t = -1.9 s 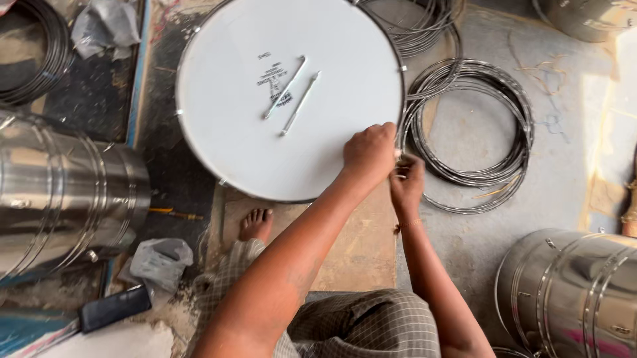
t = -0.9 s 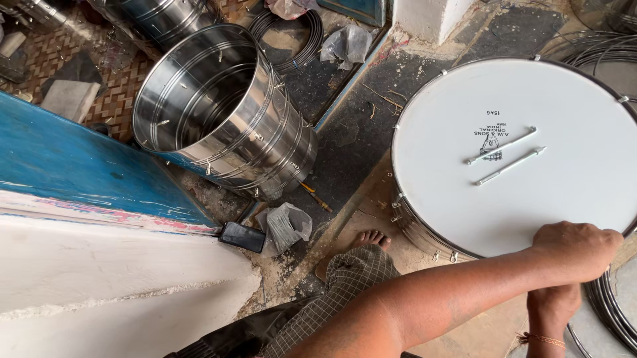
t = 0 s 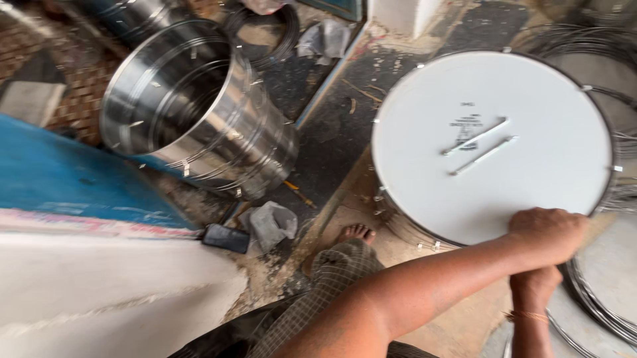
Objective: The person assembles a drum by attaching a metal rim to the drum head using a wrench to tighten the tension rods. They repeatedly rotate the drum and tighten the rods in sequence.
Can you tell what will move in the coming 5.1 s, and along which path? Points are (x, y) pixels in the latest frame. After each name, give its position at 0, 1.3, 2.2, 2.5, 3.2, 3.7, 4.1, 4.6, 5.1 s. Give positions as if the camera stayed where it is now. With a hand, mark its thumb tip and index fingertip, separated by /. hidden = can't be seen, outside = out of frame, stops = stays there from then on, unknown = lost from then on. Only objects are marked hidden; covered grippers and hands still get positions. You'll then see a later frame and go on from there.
hooked metal tension rod: (485, 156) (485, 156) (512, 180) (493, 171) (487, 155) (488, 163) (486, 170) (461, 159) (525, 214)
left hand: (573, 234)/(570, 235) (474, 157)/(473, 154) (529, 200)/(518, 193) (512, 188)/(503, 183) (500, 167)/(493, 171) (489, 173)/(481, 174) (488, 184)/(475, 184) (461, 173)/(446, 171) (425, 143)/(414, 131)
right hand: (520, 247)/(528, 243) (515, 188)/(530, 189) (521, 207)/(534, 190) (491, 208)/(500, 197) (499, 222)/(502, 199) (471, 204)/(484, 194) (459, 210)/(479, 207) (470, 198)/(485, 197) (507, 196)/(507, 200)

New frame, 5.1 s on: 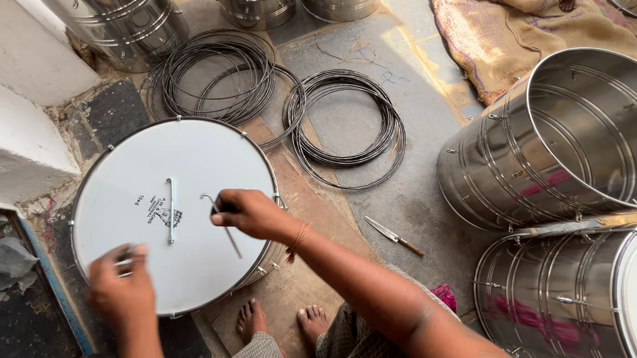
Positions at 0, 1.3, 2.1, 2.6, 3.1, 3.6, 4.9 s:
steel drum with white head: (176, 216) (191, 230) (194, 228) (193, 226) (195, 205) (197, 208) (178, 237)
hooked metal tension rod: (225, 225) (259, 183) (265, 180) (264, 179) (256, 179) (267, 169) (301, 171)
left hand: (148, 254)/(131, 258) (181, 328)/(174, 343) stops
right hand: (213, 224)/(222, 219) (265, 185)/(270, 181) (268, 184)/(275, 179) (268, 183)/(275, 177) (262, 181)/(268, 176) (272, 171)/(273, 166) (292, 164)/(295, 165)

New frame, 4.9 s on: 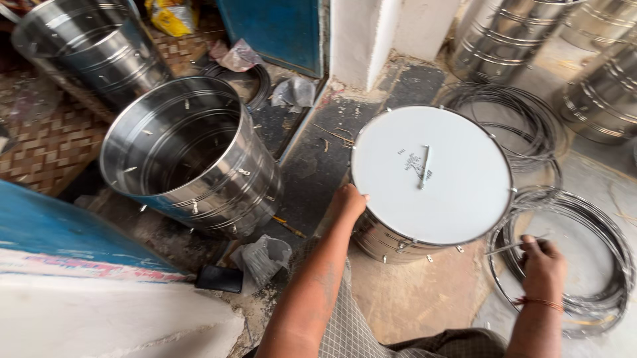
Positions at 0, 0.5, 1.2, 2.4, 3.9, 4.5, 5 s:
steel drum with white head: (431, 179) (445, 173) stops
hooked metal tension rod: (510, 248) (509, 270) (477, 253) (464, 261) hidden hidden hidden
left hand: (368, 196)/(354, 196) (339, 148)/(322, 133) (466, 235)/(460, 229) (483, 252)/(473, 242) (482, 247)/(480, 241) (477, 242)/(472, 233) (477, 244)/(477, 237)
right hand: (526, 237)/(523, 240) (501, 268)/(501, 273) (477, 252)/(485, 252) (447, 269)/(452, 263) (453, 269)/(461, 264) (447, 257)/(458, 251) (466, 266)/(482, 258)

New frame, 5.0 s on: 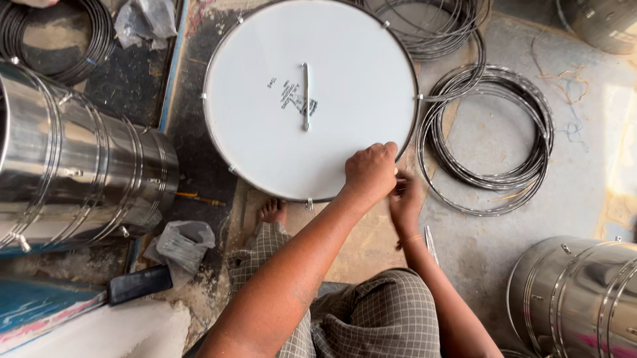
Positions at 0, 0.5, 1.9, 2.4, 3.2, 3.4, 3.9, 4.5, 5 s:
steel drum with white head: (311, 100) (311, 100) (311, 100) (311, 100) (315, 112) (311, 114) (315, 108) stops
hooked metal tension rod: (306, 96) (306, 96) (306, 96) (306, 96) (306, 96) (306, 96) (291, 119) (286, 105) (287, 113)
left hand: (387, 166)/(385, 158) (379, 157)/(377, 153) (400, 156)/(397, 156) (399, 157)/(396, 158) (230, 126)/(223, 112) (231, 133)/(221, 117) (296, 133)/(283, 136) (313, 113)/(310, 116) (312, 118)/(308, 123)
right hand: (389, 183)/(403, 169) (389, 179)/(390, 174) (381, 179)/(387, 170) (382, 180)/(388, 170) (384, 163)/(407, 166) (393, 152)/(413, 152) (315, 143)/(320, 139) (310, 146)/(315, 124) (321, 148)/(323, 135)

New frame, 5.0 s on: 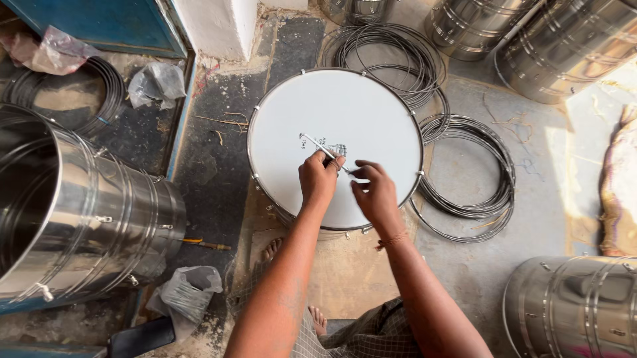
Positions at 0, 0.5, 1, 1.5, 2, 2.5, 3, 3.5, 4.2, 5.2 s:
steel drum with white head: (335, 150) (335, 150) (349, 147) (334, 137) (334, 137) (334, 137) (321, 135) (343, 138) (338, 146) (338, 146)
hooked metal tension rod: (325, 152) (315, 145) (242, 136) (379, 163) (466, 175) (464, 186) (452, 184) (408, 209) (323, 221) (335, 185)
left hand: (343, 157)/(338, 161) (333, 149)/(325, 155) (262, 134)/(257, 140) (363, 173)/(359, 174) (407, 169)/(398, 162) (295, 130)/(290, 122) (246, 139)/(234, 132) (251, 149)/(245, 144) (314, 187)/(322, 194) (339, 186)/(338, 184)
right hand: (353, 182)/(353, 172) (356, 176)/(350, 166) (309, 189)/(304, 175) (372, 165)/(371, 163) (463, 171)/(469, 171) (455, 182)/(461, 184) (447, 178)/(453, 180) (406, 203)/(408, 199) (320, 205)/(328, 197) (363, 208)/(367, 196)

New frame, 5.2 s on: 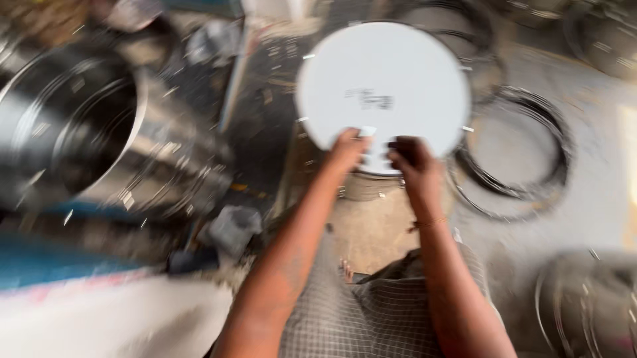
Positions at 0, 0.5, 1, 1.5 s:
hooked metal tension rod: (365, 139) (339, 135) (257, 209) (254, 197)
left hand: (369, 140)/(368, 139) (342, 135)/(343, 137) (257, 212)/(253, 213) (256, 197)/(251, 198)
right hand: (393, 154)/(397, 144) (349, 157)/(367, 126) (372, 136)/(375, 132) (388, 131)/(391, 127)

